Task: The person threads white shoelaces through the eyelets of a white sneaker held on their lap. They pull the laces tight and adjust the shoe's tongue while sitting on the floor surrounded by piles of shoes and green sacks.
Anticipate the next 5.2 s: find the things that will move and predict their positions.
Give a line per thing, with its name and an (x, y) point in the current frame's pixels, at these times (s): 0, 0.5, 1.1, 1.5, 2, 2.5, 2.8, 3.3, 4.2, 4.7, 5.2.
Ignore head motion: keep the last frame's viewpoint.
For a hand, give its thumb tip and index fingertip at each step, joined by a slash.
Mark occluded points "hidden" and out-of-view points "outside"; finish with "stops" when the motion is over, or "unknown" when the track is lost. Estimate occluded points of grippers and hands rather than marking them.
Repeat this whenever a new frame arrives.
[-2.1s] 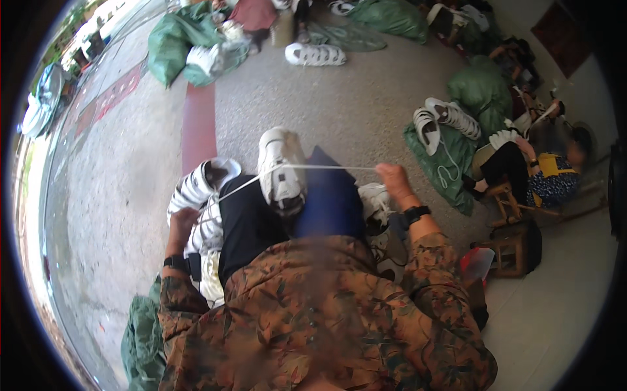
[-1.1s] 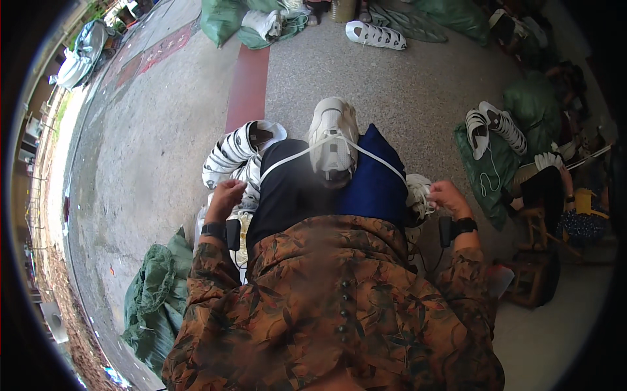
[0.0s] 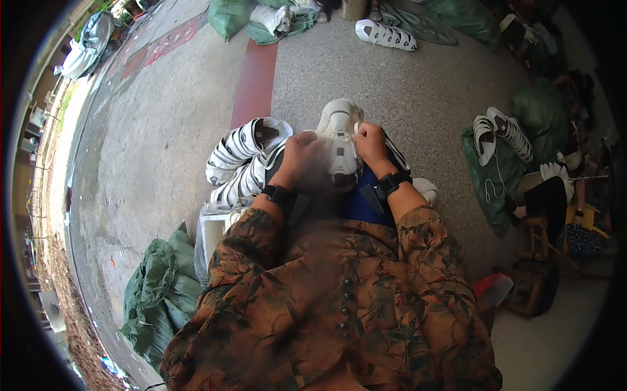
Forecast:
left hand: (321, 143)/(321, 146) (323, 140)/(322, 142) (332, 148)/(327, 148) (325, 145)/(324, 146) (324, 148)/(323, 146) (346, 152)/(344, 152) (347, 147)/(344, 148) (194, 202)/(194, 202) (330, 143)/(328, 144) (322, 142)/(315, 142) (294, 155)/(290, 151)
right hand: (355, 135)/(360, 136) (354, 149)/(356, 141) (358, 143)/(357, 141) (334, 147)/(335, 148) (345, 158)/(346, 161) (362, 166)/(366, 170) (369, 160)/(371, 164) (465, 198)/(466, 200) (353, 152)/(362, 150) (368, 153)/(367, 146) (389, 166)/(390, 157)

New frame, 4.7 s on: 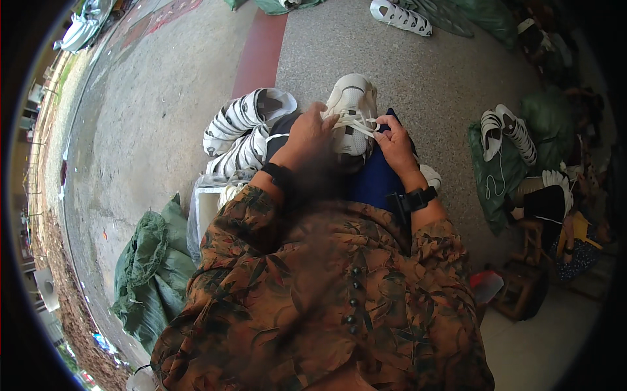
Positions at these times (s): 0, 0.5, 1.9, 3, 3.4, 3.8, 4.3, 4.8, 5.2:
left hand: (331, 118)/(323, 117) (299, 129)/(295, 123) (329, 138)/(339, 128) (187, 186)/(187, 188) (262, 160)/(260, 166) (329, 126)/(326, 130) (330, 123)/(327, 129) (331, 121)/(333, 123) (337, 121)/(332, 122)
right hand: (378, 133)/(378, 126) (399, 150)/(401, 141) (373, 133)/(357, 119) (488, 203)/(489, 204) (426, 171)/(429, 174) (371, 123)/(373, 123) (370, 121)/(372, 123) (365, 133)/(371, 128) (371, 133)/(372, 132)

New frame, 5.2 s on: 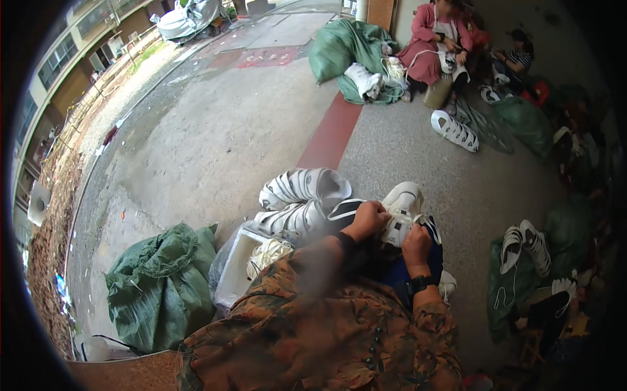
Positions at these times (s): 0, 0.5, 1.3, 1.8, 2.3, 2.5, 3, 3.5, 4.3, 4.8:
left hand: (388, 216)/(383, 215) (386, 226)/(383, 222) (392, 237)/(399, 230) (400, 230)/(399, 229) (408, 228)/(406, 227) (393, 231)/(391, 230) (389, 234)/(392, 233) (387, 225)/(385, 225) stops
right hand: (411, 232)/(413, 231) (390, 222)/(393, 222) (398, 243)/(403, 246) (407, 228)/(409, 229) (411, 226)/(412, 229) (411, 227)/(413, 230) (406, 232)/(404, 227) (400, 238)/(401, 241) stops

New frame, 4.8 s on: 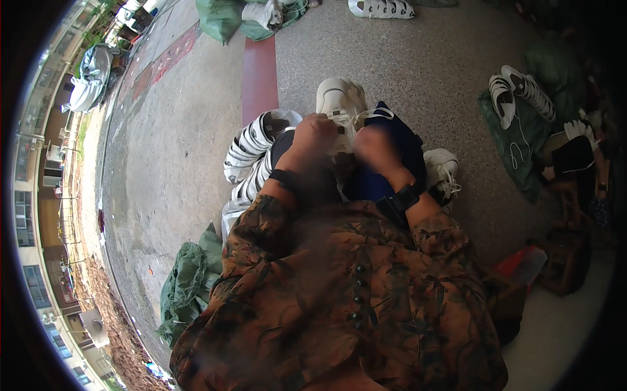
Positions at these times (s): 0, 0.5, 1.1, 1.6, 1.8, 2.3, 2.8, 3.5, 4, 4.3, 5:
left hand: (330, 136)/(330, 134) (334, 135)/(332, 134) (342, 137)/(343, 134) (348, 139)/(347, 133) (349, 139)/(347, 134) (334, 127)/(336, 130) (335, 147)/(336, 152) (334, 148)/(334, 154) (337, 150)/(338, 155) (338, 153)/(338, 157) (336, 139)/(331, 136)
right hand: (356, 142)/(356, 145) (359, 142)/(357, 146) (362, 139)/(361, 144) (363, 138)/(363, 140) (363, 138)/(363, 141) (359, 131)/(360, 132) (353, 129)/(355, 132) (355, 134)/(356, 135) (349, 131)/(350, 131) stops

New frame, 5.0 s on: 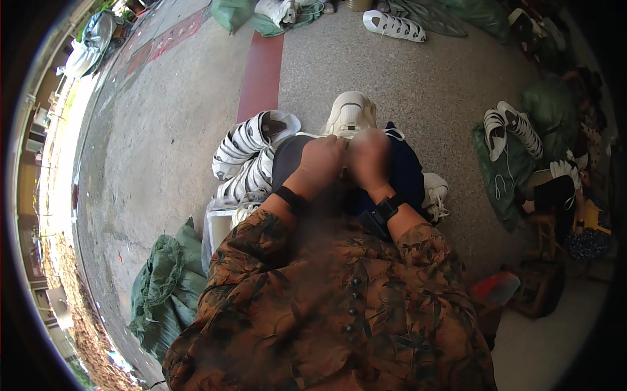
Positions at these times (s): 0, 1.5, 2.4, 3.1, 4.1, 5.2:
left hand: (344, 152)/(339, 149) (331, 142)/(328, 142) (258, 156)/(257, 151) (333, 129)/(337, 135) (335, 131)/(337, 137) (294, 141)/(294, 137)
right hand: (355, 150)/(355, 149) (349, 141)/(351, 138) (411, 148)/(413, 146) (367, 132)/(366, 135) (367, 140)/(367, 139) (424, 148)/(426, 143)

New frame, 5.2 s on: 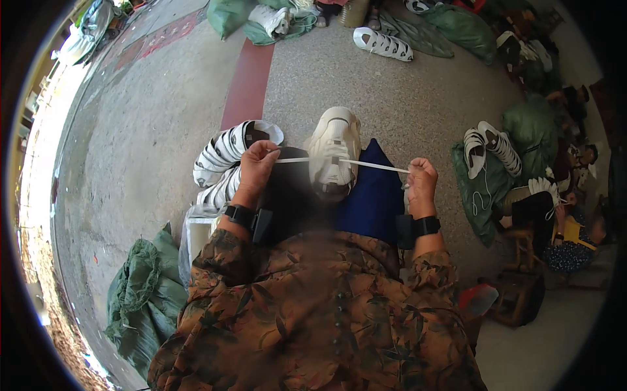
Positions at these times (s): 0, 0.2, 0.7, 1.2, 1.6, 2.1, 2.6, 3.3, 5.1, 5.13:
left hand: (280, 153)/(279, 148) (296, 159)/(294, 158) (318, 166)/(313, 164) (311, 155)/(314, 144) (325, 163)/(326, 154) (325, 157)/(323, 157) (317, 160)/(317, 158) (301, 141)/(301, 139) (303, 153)/(297, 155) (303, 153)/(297, 156)
right hand: (406, 165)/(409, 160) (384, 171)/(388, 163) (348, 159)/(349, 154) (342, 157)/(339, 141) (354, 158)/(350, 155) (345, 155)/(345, 156) (357, 153)/(353, 146) (350, 154)/(350, 150) (353, 157)/(353, 153) (354, 157)/(353, 154)

